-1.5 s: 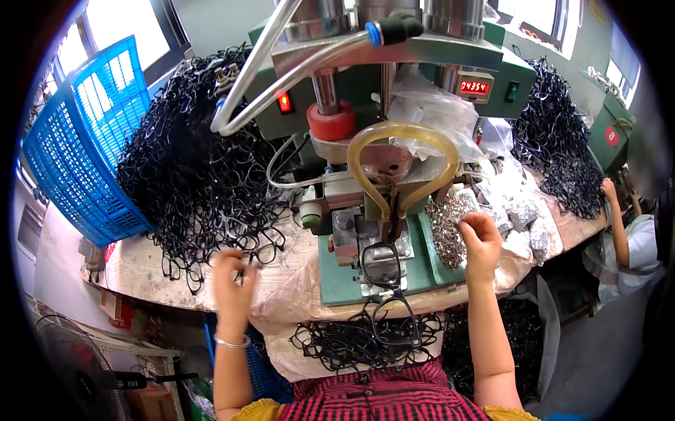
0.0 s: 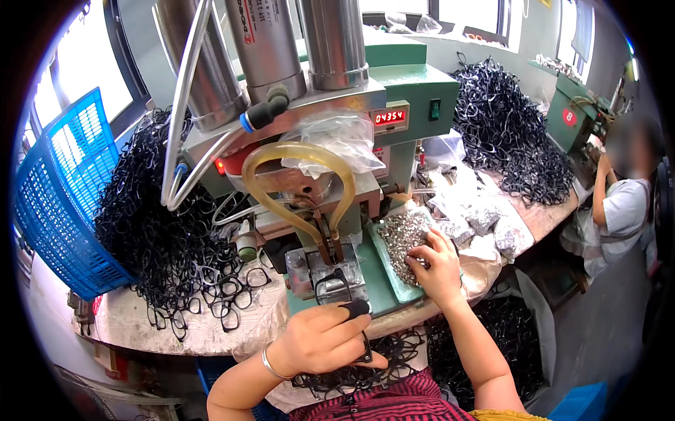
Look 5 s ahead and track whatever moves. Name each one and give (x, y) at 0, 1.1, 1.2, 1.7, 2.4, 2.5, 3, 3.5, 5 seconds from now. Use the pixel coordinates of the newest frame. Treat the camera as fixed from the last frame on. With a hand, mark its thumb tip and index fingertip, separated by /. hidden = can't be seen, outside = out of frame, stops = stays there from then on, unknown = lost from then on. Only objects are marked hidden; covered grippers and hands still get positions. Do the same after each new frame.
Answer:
black eyeglass frame: (249, 287) (229, 295) (232, 295) (254, 301) (344, 314) (343, 315) (348, 321) (348, 321) hidden
black eyeglass frame: hidden hidden hidden hidden (234, 305) (234, 305) (234, 305) (243, 296) (344, 321)
left hand: (383, 358)/(352, 342) (234, 296)/(231, 290) (235, 294)/(232, 289) (224, 290)/(232, 296) (383, 355)/(361, 352) (382, 354)/(364, 349) (196, 347)/(195, 342) (245, 294)/(243, 289) (348, 330)/(356, 320)
right hand: (411, 261)/(415, 254) (417, 258)/(418, 253) (423, 260)/(425, 255) (353, 263)/(357, 248) (413, 259)/(416, 250) (413, 260)/(414, 251) (443, 251)/(443, 247) (431, 263)/(434, 259) (405, 261)/(406, 257)

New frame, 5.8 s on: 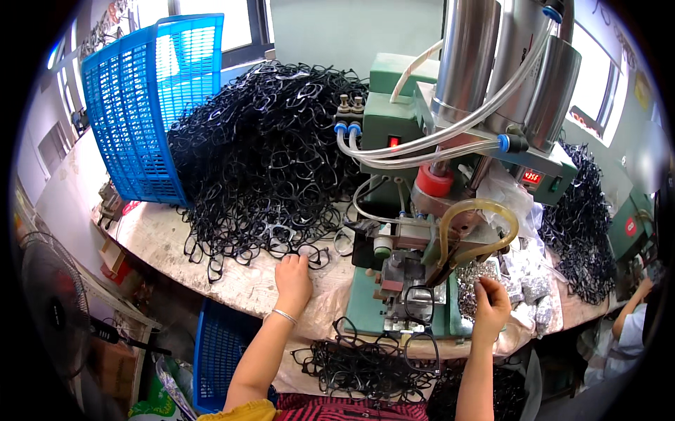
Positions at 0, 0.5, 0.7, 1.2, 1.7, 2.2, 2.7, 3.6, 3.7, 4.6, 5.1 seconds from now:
black eyeglass frame: (306, 256) (308, 273) (312, 278) (332, 250) (401, 328) (411, 335) (411, 335) hidden hidden hidden hidden
black eyeglass frame: hidden hidden hidden hidden (306, 262) (306, 262) (294, 276) (366, 248) (381, 269) (420, 329) (420, 329)
left hand: (302, 268)/(303, 262) (314, 260)/(320, 260) (305, 264)/(311, 266) (374, 258)/(372, 254) (412, 338)/(425, 332) (238, 269)/(237, 265) (295, 261)/(291, 263) (368, 256)/(366, 246) (374, 280)/(373, 275) (280, 322)/(293, 321) (324, 256)/(329, 253)
right hand: (478, 286)/(481, 281) (471, 310)/(473, 305) (439, 283)/(455, 266) (430, 290)/(450, 262) (475, 299)/(481, 296) (500, 303)/(496, 297) (493, 312)/(496, 305) (428, 287)/(447, 261) (430, 294)/(444, 268) (499, 302)/(497, 298) (496, 301)/(493, 299)

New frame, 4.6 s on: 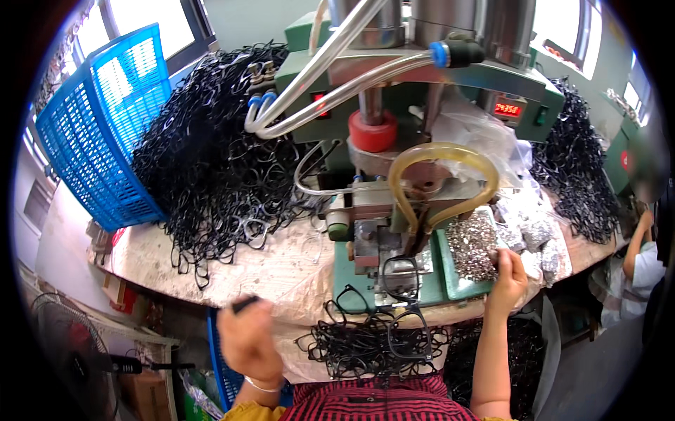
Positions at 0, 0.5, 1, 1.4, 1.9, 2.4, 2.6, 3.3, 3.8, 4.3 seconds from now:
translucent eyeglass frame: hidden (310, 227) (284, 248) (302, 256) (407, 312) (404, 307) (404, 307) (404, 307) (404, 307) hidden
translucent gray eyeglass frame: (254, 228) (254, 228) (254, 228) (254, 228) (254, 228) (254, 228) (254, 228) (247, 215) (276, 267) (397, 312)
left hand: (255, 320)/(268, 316) (304, 234)/(308, 230) (274, 237)/(285, 233) (301, 251)/(305, 236) (405, 313)/(420, 306) (326, 309)/(322, 299) (235, 248)/(233, 243) (239, 212)/(246, 208) (267, 252)/(295, 260) (408, 298)/(415, 313)
right hand: (500, 255)/(497, 251) (496, 254)/(492, 252) (425, 239)/(439, 220) (408, 250)/(430, 211) (470, 256)/(474, 248) (474, 248)/(477, 243) (469, 241)/(471, 238) (467, 260)/(469, 251) (415, 250)/(437, 217) (465, 256)/(470, 244)

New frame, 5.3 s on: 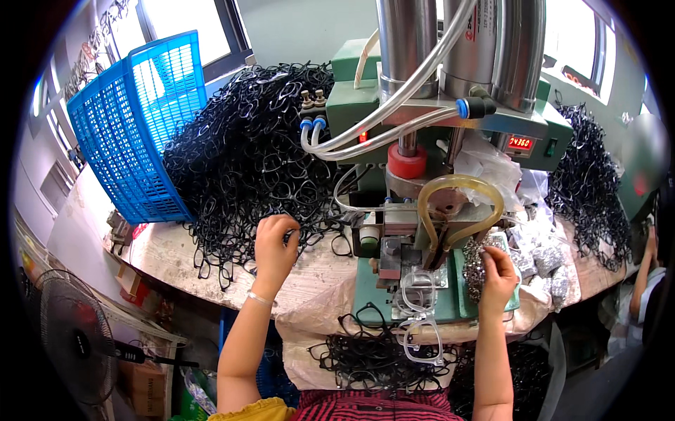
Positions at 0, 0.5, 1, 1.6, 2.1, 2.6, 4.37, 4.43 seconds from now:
black eyeglass frame: hidden (309, 230) (318, 282) (398, 324) (408, 321) (417, 319) hidden hidden
left hand: (294, 230)/(294, 226) (314, 229)/(311, 225) (297, 251)/(311, 255) (423, 308)/(430, 322) (406, 311)/(424, 335) (282, 274)/(281, 268) (417, 326)/(430, 321) (414, 327)/(428, 321)
right hand: (487, 256)/(486, 250) (501, 302)/(505, 296) (435, 268)/(451, 252) (473, 277)/(480, 265) (477, 261)/(478, 255) (475, 258)/(479, 253) (480, 276)/(485, 268) (476, 275)/(479, 269)

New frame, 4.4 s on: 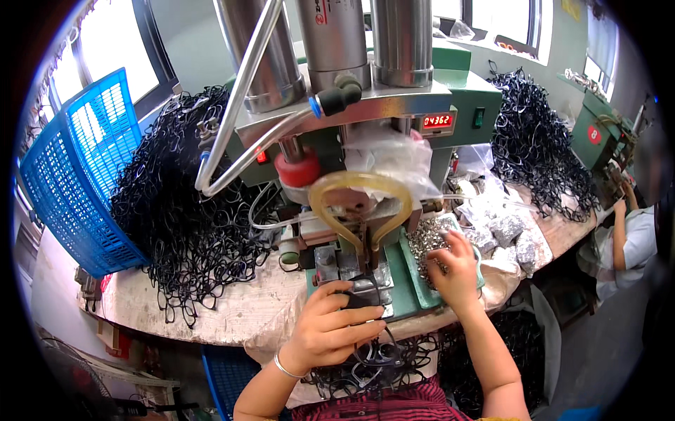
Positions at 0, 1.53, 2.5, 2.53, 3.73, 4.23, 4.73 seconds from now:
black eyeglass frame: hidden (234, 261) (280, 249) (279, 248) (374, 322) stops
left hand: (371, 331)/(382, 323) (239, 265)/(236, 256) (288, 263)/(284, 248) (289, 263)/(285, 248) (219, 300)/(217, 297) (262, 273)/(261, 271) (273, 277)/(260, 263)
right hand: (432, 262)/(434, 256) (383, 267)/(395, 237) (367, 268)/(381, 232) (368, 268)/(382, 233) (467, 246)/(463, 241) (468, 270)/(469, 267) (384, 266)/(392, 245)

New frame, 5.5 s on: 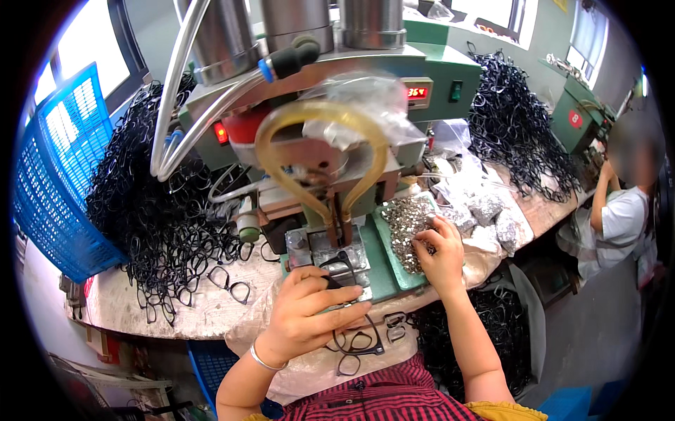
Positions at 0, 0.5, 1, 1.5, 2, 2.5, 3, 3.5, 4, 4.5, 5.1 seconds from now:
black eyeglass frame: (229, 284) (229, 284) (234, 283) (241, 271) (233, 249) (351, 303) (350, 307) (350, 307) (350, 307) hidden hidden
black eyeglass frame: hidden hidden hidden hidden hidden hidden hidden (239, 269) (197, 282) (301, 370) (225, 312)
left hand: (357, 321)/(367, 305) (219, 326)/(213, 318) (233, 273)/(232, 277) (226, 261)/(226, 263) (233, 264)/(236, 256) (350, 319)/(359, 310) (216, 314)/(206, 306) (242, 280)/(245, 274) (197, 274)/(198, 272) (270, 356)/(280, 353) (226, 297)/(226, 294)
right hand: (417, 243)/(421, 236) (444, 230)/(443, 227) (423, 235)/(424, 230) (376, 248)/(379, 240) (346, 253)/(360, 229) (415, 242)/(419, 235) (447, 236)/(444, 238) (447, 257)/(450, 254) (416, 232)/(417, 226) (426, 242)/(429, 232) (354, 244)/(353, 235)

